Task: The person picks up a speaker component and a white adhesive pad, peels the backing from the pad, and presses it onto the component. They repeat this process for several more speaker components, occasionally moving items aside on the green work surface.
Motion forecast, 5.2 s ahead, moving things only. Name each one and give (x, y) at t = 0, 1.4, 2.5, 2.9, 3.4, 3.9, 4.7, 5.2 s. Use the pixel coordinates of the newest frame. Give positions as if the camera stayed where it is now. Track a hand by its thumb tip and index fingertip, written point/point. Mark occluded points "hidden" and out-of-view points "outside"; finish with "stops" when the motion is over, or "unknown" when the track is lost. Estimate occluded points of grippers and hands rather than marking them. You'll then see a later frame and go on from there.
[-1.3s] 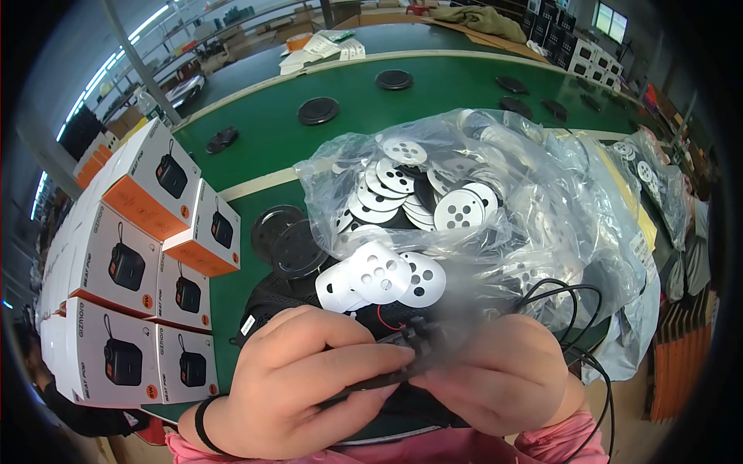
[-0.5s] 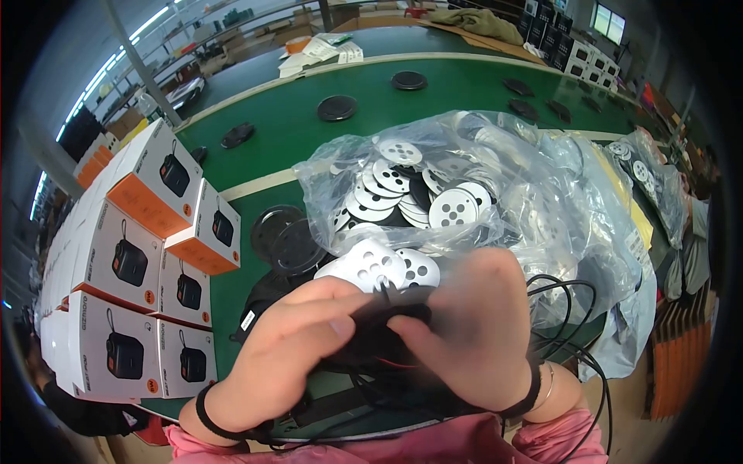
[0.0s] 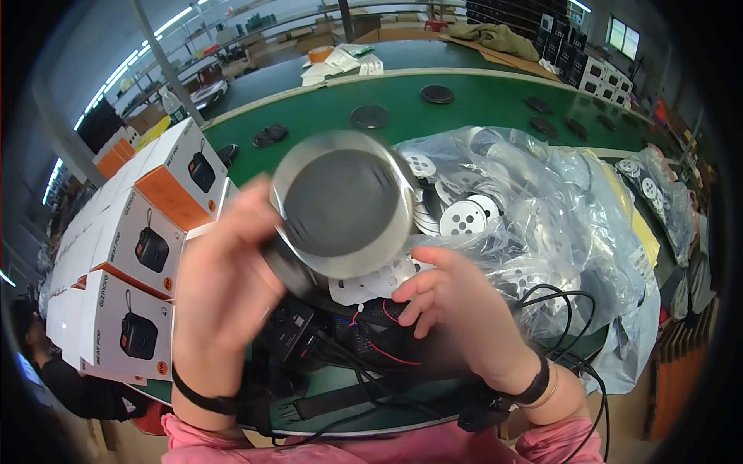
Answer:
round smoky plastic speaker component with black pad: (342, 204) (395, 126) stops
round black adhesive pad with holes: hidden (436, 169) (444, 250) (429, 269) (420, 266) (425, 280) (407, 298) (328, 247)
white round backing paper with holes: hidden hidden hidden hidden hidden hidden (421, 304) (420, 275)
left hand: (267, 207)/(306, 178) (445, 178)/(449, 167) (432, 237)/(408, 239) (408, 322)/(429, 272) (395, 327)/(411, 262) (400, 342)/(413, 277) (381, 308)/(399, 291) (292, 228)/(313, 223)
right hand: (433, 285)/(411, 258) (412, 332)/(402, 309) (461, 316)/(472, 285) (420, 315)/(419, 279) (422, 305)/(422, 286) (427, 317)/(430, 305) (426, 322)/(434, 313) (431, 291)/(430, 285)

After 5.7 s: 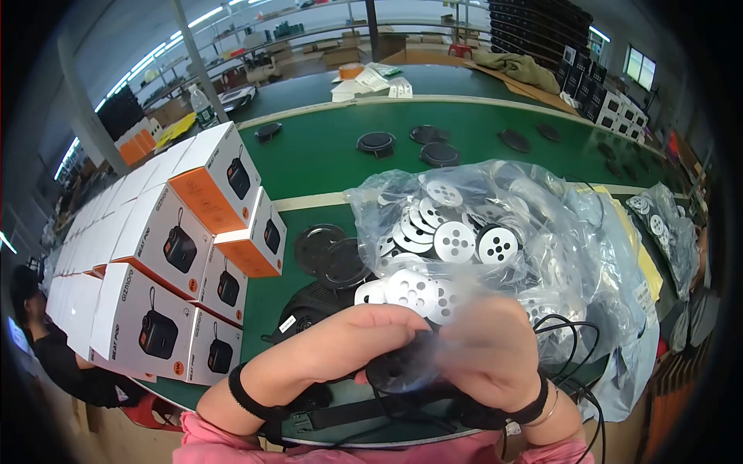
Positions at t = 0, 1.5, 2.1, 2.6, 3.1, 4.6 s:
round smoky plastic speaker component: (345, 262) (317, 240) (415, 250) (465, 240) (395, 252) (422, 366)
round black adhesive pad with holes: (403, 361) hidden (465, 317) (494, 270) (456, 390) (432, 370)
left hand: (407, 333)/(430, 335) (308, 256)/(310, 244) (378, 296)/(398, 250) (385, 290)/(373, 224) (354, 265)/(375, 233) (412, 380)/(431, 349)
right hand: (444, 369)/(438, 353) (494, 326)/(494, 300) (476, 297)/(469, 282) (516, 250)/(495, 229) (467, 407)/(468, 401) (455, 386)/(465, 379)

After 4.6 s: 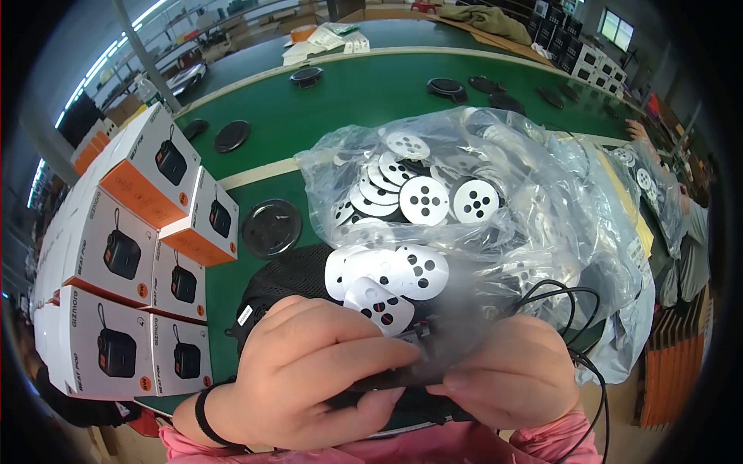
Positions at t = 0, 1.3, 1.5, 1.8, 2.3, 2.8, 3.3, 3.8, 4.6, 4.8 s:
round smoky plastic speaker component: (389, 374) (397, 346) (404, 341) (401, 345) (206, 28) (259, 142) (272, 130) (325, 89) stops
round black adhesive pad with holes: (401, 382) (408, 357) (410, 352) (409, 350) (205, 24) (259, 138) (272, 127) (325, 86) stops
round black adhesive pad with holes: (424, 201) (424, 201) (424, 201) (424, 201) (424, 201) (424, 201) (424, 201) (434, 206) (433, 292) (427, 291)
left hand: (379, 388)/(397, 353) (373, 368)/(406, 329) (342, 355)/(388, 329) (318, 300)/(383, 292) (155, 53)/(177, 39) (241, 139)/(242, 140) (335, 58)/(343, 52) (420, 204)/(421, 179) (415, 327)/(394, 302) (422, 330)/(421, 300)
right hand: (437, 387)/(446, 387) (422, 353)/(430, 337) (429, 340)/(445, 327) (449, 299)/(429, 262) (424, 313)/(398, 294) (436, 317)/(419, 285) (438, 316)/(416, 289) (444, 306)/(420, 289) (462, 332)/(458, 307) (436, 327)/(436, 302)

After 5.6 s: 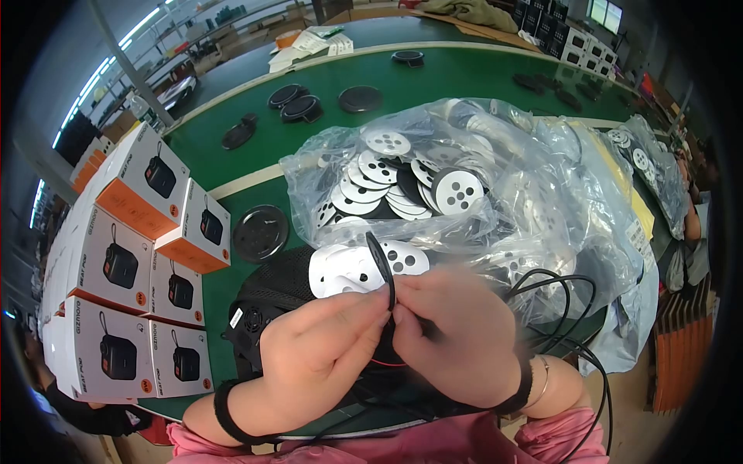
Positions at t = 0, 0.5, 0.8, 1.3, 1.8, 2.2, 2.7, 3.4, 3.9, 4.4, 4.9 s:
round smoky plastic speaker component: (239, 133) (239, 133) (239, 133) (239, 133) (239, 133) (239, 133) (239, 133) (239, 133) (340, 71) (349, 76) (350, 59)
round black adhesive pad with holes: (382, 267) (392, 279) (387, 272) (355, 273) (306, 240) (345, 318) (370, 312) (407, 302) (416, 271) (421, 260) (439, 241)
white round backing paper with holes: hidden hidden hidden (416, 282) (378, 277) (375, 277) (369, 277) (352, 269) stops
left hand: (373, 322)/(381, 296) (372, 326)/(379, 301) (368, 322)/(376, 296) (319, 267)/(329, 253) (262, 233)/(277, 218) (304, 281)/(330, 268) (330, 297)/(360, 240) (287, 92)/(285, 84) (339, 117)/(337, 104) (344, 121)/(335, 101) (331, 94)/(324, 95)
right hand: (402, 311)/(405, 292) (407, 317)/(408, 303) (404, 313)/(408, 300) (444, 303)/(457, 289) (401, 311)/(413, 308) (395, 317)/(394, 282) (446, 363)/(450, 353) (430, 299)/(425, 274) (444, 266)/(441, 243) (444, 252)/(440, 230) (467, 235)/(462, 210)

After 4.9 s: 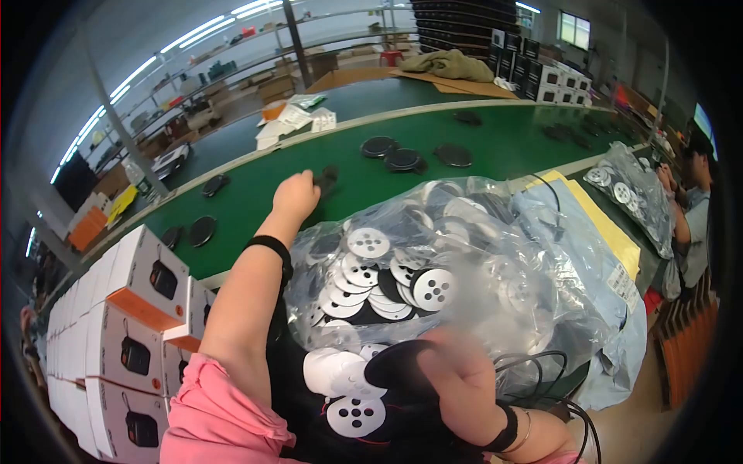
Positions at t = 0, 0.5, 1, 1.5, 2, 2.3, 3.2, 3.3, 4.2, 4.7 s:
round smoky plastic speaker component: (324, 181) outside (291, 364) (376, 394) (355, 399) (355, 413) (366, 443) (367, 445) (361, 427) (361, 439)
round black adhesive pad with holes: (402, 365) (425, 398) (405, 406) (387, 412) (369, 418) (368, 426) (373, 454) (374, 455) (366, 437) hidden
left hand: (314, 186)/(307, 186) (190, 229)/(225, 244) (291, 381)/(292, 349) (292, 418)/(332, 377) (315, 427)/(330, 396) (307, 445)/(331, 405) outside/(349, 445) outside/(350, 448) (318, 446)/(343, 425) outside/(353, 446)
right hand: (426, 357)/(422, 339) (440, 392)/(428, 378) (421, 402)/(403, 390) (385, 404)/(377, 396) (382, 441)/(376, 430) (382, 440)/(380, 428) (398, 457)/(380, 461) (404, 461)/outside (403, 456)/(376, 451) (398, 454)/(391, 454)

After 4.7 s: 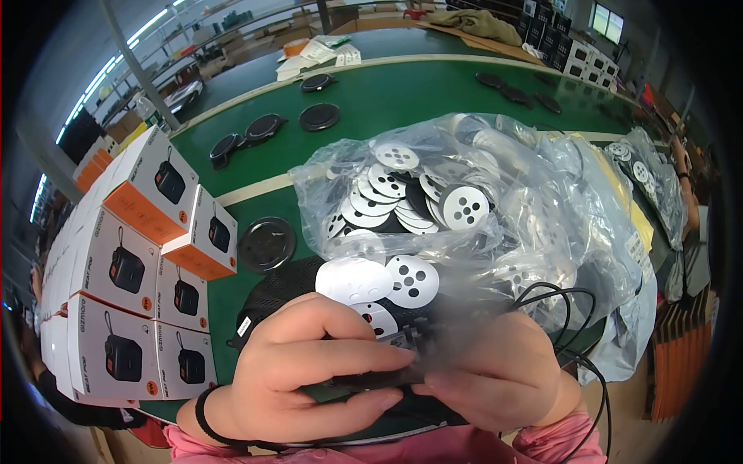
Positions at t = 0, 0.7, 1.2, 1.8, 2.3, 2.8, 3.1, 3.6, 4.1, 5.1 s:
round smoky plastic speaker component: (383, 369) (388, 370) (392, 363) (393, 337) (382, 311) (246, 140) (262, 151) (326, 105) stops
round smoky plastic speaker component: (264, 126) (264, 126) (264, 126) (264, 126) (264, 126) (264, 126) (264, 126) (264, 126) (393, 79) outside
round black adhesive pad with holes: hidden hidden hidden (396, 347) (385, 314) (247, 138) (262, 148) (327, 103) stops
left hand: (384, 403)/(391, 362) (381, 395)/(387, 367) (382, 391)/(399, 362) (320, 318)/(391, 307) (304, 311)/(353, 259) (236, 127)/(242, 127) (237, 152)/(239, 153) (347, 55)/(341, 46) (374, 110)/(371, 110) outside
right hand: (436, 382)/(438, 375) (438, 389)/(434, 379) (439, 376)/(438, 376) (419, 325)/(443, 269) (419, 335)/(398, 262) (416, 339)/(400, 281) (420, 336)/(402, 280) (416, 350)/(398, 297) (451, 281)/(432, 251) (496, 224)/(494, 195)

